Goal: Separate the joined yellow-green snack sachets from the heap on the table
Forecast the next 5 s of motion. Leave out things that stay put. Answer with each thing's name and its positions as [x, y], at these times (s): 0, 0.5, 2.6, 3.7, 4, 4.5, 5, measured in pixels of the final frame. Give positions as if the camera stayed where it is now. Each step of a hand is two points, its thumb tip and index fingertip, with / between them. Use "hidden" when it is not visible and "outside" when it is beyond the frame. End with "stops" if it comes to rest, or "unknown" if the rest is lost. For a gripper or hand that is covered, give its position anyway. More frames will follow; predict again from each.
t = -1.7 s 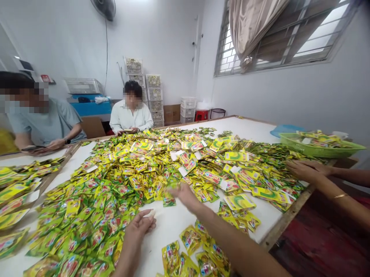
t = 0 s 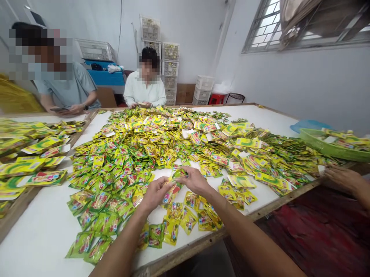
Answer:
yellow snack sleeve with red picture: hidden hidden [163, 190] [154, 211] [152, 216] [154, 217] [145, 215]
small green snack sachet: hidden hidden [178, 169] [173, 197] [171, 205] [166, 203] [157, 201]
left hand: [174, 182]/[175, 185] [178, 191]/[178, 184] [122, 177]/[117, 174] [158, 208]/[156, 208] [156, 209]/[154, 207] [158, 211]/[158, 205] [151, 205]/[150, 204]
right hand: [177, 177]/[176, 173] [177, 177]/[181, 177] [165, 200]/[165, 181] [177, 196]/[174, 194] [174, 201]/[170, 204] [164, 197]/[166, 198] [174, 208]/[181, 208]

